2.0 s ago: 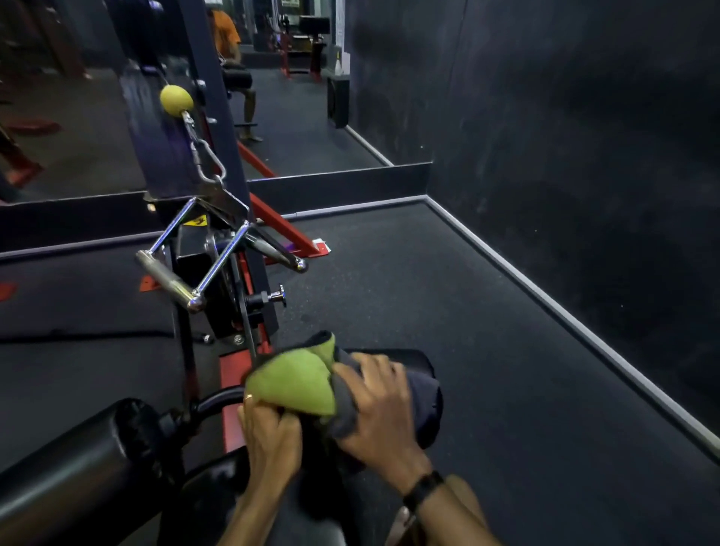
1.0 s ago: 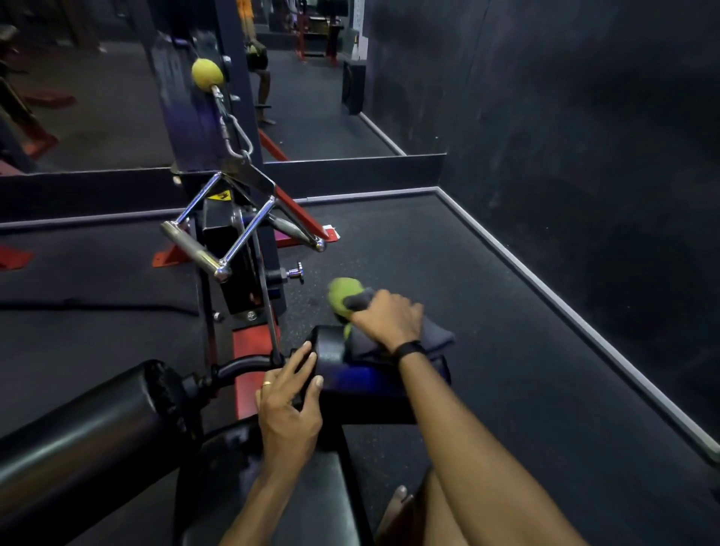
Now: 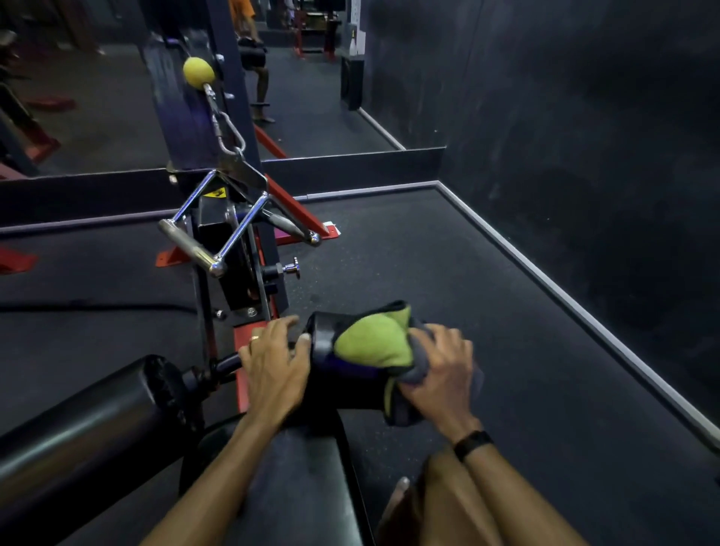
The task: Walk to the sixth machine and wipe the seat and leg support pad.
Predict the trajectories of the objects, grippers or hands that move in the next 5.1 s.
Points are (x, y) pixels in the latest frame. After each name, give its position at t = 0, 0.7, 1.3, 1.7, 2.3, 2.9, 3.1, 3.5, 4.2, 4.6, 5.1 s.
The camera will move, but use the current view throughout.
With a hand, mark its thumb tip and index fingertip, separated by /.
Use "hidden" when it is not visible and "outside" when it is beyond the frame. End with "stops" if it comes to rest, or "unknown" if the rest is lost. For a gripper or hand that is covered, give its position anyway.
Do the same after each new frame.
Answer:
grey and green cleaning cloth: (403, 358) (419, 335) (370, 358) (365, 319) (409, 316) (412, 311) (330, 321) (428, 325) (432, 322) (356, 350) (329, 331)
left hand: (307, 339)/(302, 323) (319, 320)/(310, 332) (305, 357)/(298, 353) (330, 360)/(315, 333) (326, 346)/(311, 325) (332, 332)/(310, 321) (324, 372)/(318, 345) (329, 322)/(314, 322) (328, 343)/(313, 327) (311, 348)/(305, 328) (306, 369)/(304, 368)
right hand: (396, 369)/(407, 335) (411, 340)/(425, 322) (363, 373)/(365, 338) (354, 311)/(371, 304) (391, 306)/(407, 307) (405, 304)/(418, 303) (319, 314)/(334, 301) (421, 320)/(431, 318) (421, 310)/(437, 314) (347, 367)/(353, 335) (323, 342)/(335, 322)

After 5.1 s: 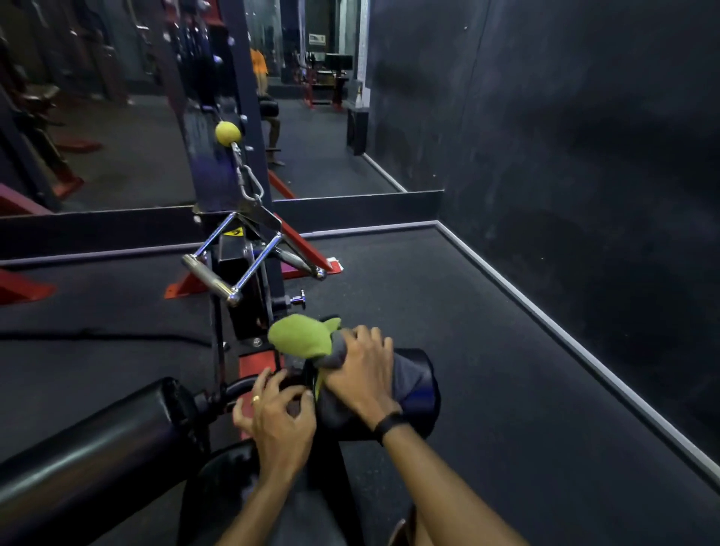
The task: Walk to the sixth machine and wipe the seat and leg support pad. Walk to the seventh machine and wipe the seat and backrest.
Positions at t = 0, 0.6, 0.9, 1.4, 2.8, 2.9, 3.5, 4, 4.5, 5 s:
grey and green cleaning cloth: (332, 358) (324, 363) (402, 358) (418, 380) hidden hidden hidden hidden hidden hidden
left hand: (310, 393)/(308, 393) (300, 428)/(307, 400) (266, 390)/(283, 377) (246, 429)/(253, 413) unknown
right hand: (326, 368)/(337, 350) (313, 365)/(327, 351) (397, 366)/(410, 360) (412, 381)/(426, 371) unknown

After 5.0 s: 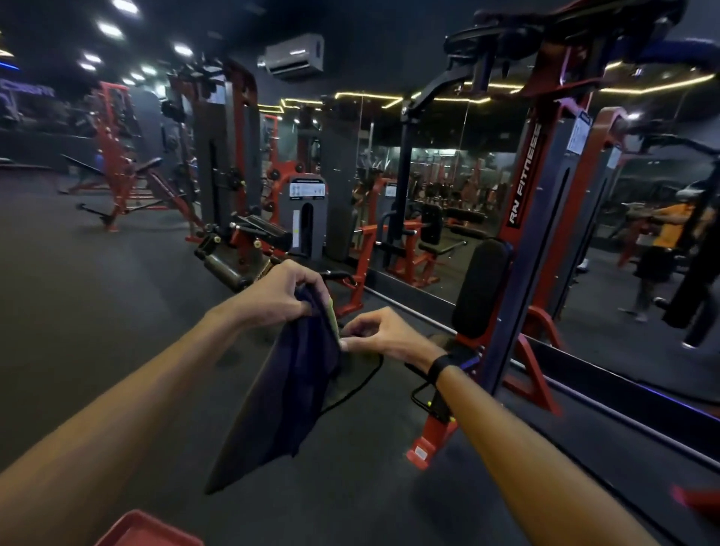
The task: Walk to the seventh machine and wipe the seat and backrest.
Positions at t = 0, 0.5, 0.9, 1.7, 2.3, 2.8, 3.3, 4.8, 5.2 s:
grey and green cleaning cloth: (287, 383) (308, 335) (342, 294) (332, 285) (328, 286) (331, 283) (354, 257) (375, 250) (403, 267)
left hand: (310, 308)/(326, 307) (322, 269)/(314, 263) (325, 257)/(300, 254) (322, 253)/(329, 241) (332, 253)/(322, 240) (327, 253)/(326, 240) (341, 249)/(342, 248) (356, 225)/(357, 223) (379, 240)/(389, 235)
right hand: (337, 345)/(342, 341) (327, 286)/(326, 277) (357, 265)/(360, 258) (375, 259)/(368, 249) (381, 257)/(376, 252) (381, 263)/(374, 254) (368, 256)/(370, 253) (407, 231)/(406, 232) (435, 250)/(434, 244)

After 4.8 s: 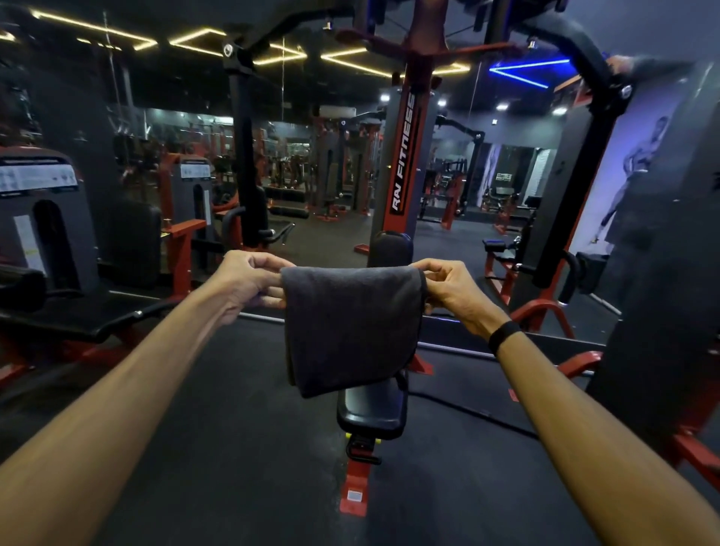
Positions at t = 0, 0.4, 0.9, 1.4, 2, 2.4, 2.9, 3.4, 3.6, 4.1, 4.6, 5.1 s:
grey and green cleaning cloth: (352, 324) (373, 326) (380, 275) (369, 253) (379, 243) (388, 239) (390, 239) (397, 240) (387, 239) (401, 258) (388, 310) (388, 313)
left hand: (294, 280)/(293, 275) (315, 287)/(328, 274) (352, 251)/(356, 241) (347, 225)/(351, 221) (362, 223)/(362, 218) (377, 216)/(377, 210) (378, 205)/(384, 210) (372, 207)/(380, 211) (376, 215)/(383, 218) (401, 229)/(407, 223) (401, 245)/(409, 234) (401, 246)/(409, 236)
right hand: (408, 277)/(402, 277) (411, 285)/(407, 275) (414, 264)/(411, 251) (399, 241)/(399, 237) (408, 231)/(405, 224) (371, 222)/(384, 219) (373, 228)/(379, 227) (404, 220)/(403, 232) (377, 227)/(383, 227) (416, 242)/(414, 249) (409, 301)/(411, 308) (413, 302)/(408, 312)

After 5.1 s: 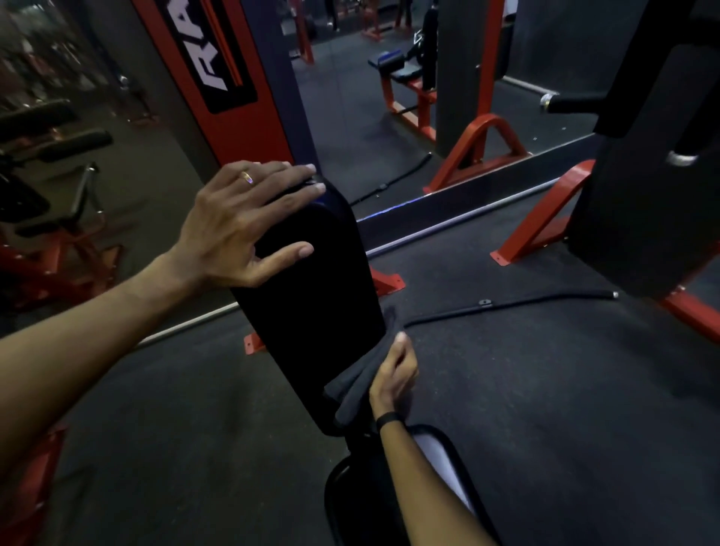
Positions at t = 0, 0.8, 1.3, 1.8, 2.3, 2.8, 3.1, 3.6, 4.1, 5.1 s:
grey and green cleaning cloth: (362, 381) (285, 227) (306, 305) (352, 386) (294, 333) (253, 268) (264, 262) (251, 315) (300, 350) (348, 415)
left hand: (313, 236)/(317, 179) (132, 169)/(148, 163) (203, 361)/(206, 342) (218, 469)/(220, 443) (164, 353)/(166, 314) (138, 234)/(152, 197) (174, 177)/(213, 167) (261, 216)/(308, 177) (263, 220)/(294, 200) (266, 219)/(293, 213)
right hand: (408, 334)/(395, 332) (192, 198)/(224, 178) (270, 369)/(278, 340) (359, 442)/(337, 423) (258, 366)/(255, 341) (193, 263)/(222, 200) (211, 227)/(268, 170) (242, 268)/(313, 252) (299, 312)/(354, 304) (368, 394)/(398, 405)

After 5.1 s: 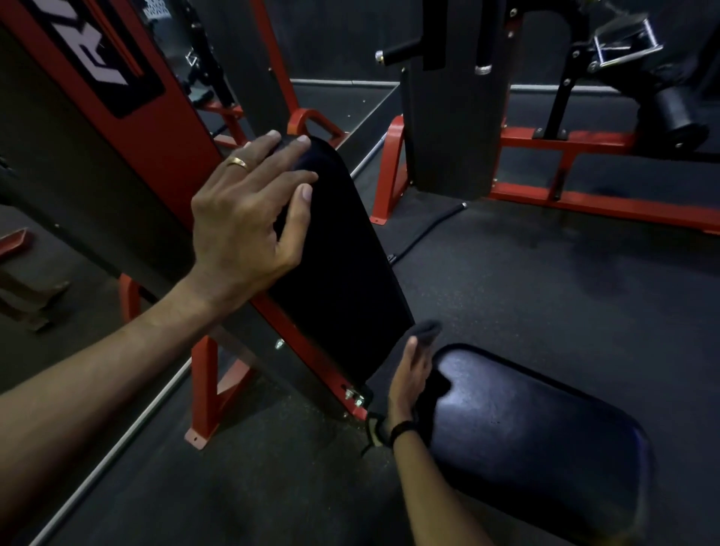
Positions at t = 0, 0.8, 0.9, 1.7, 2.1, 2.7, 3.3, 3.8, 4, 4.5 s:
grey and green cleaning cloth: (399, 371) (377, 334) (358, 306) (427, 343) (564, 332) (658, 344) (503, 283) (538, 311) (601, 344) (571, 424)
left hand: (303, 176)/(307, 171) (298, 173)/(294, 132) (297, 167)/(253, 95) (394, 303)/(383, 289) (598, 372)/(579, 300) (649, 309)/(641, 286) (453, 280)/(439, 297) (494, 337)/(487, 356) (566, 366)/(541, 392) (528, 463)/(474, 497)
right hand: (412, 334)/(426, 338) (392, 292)/(407, 295) (364, 261)/(387, 253) (453, 286)/(471, 282) (638, 238)/(586, 234) (704, 238)/(688, 227) (515, 215)/(512, 227) (541, 248)/(527, 260) (587, 270)/(573, 277) (552, 407)/(509, 374)

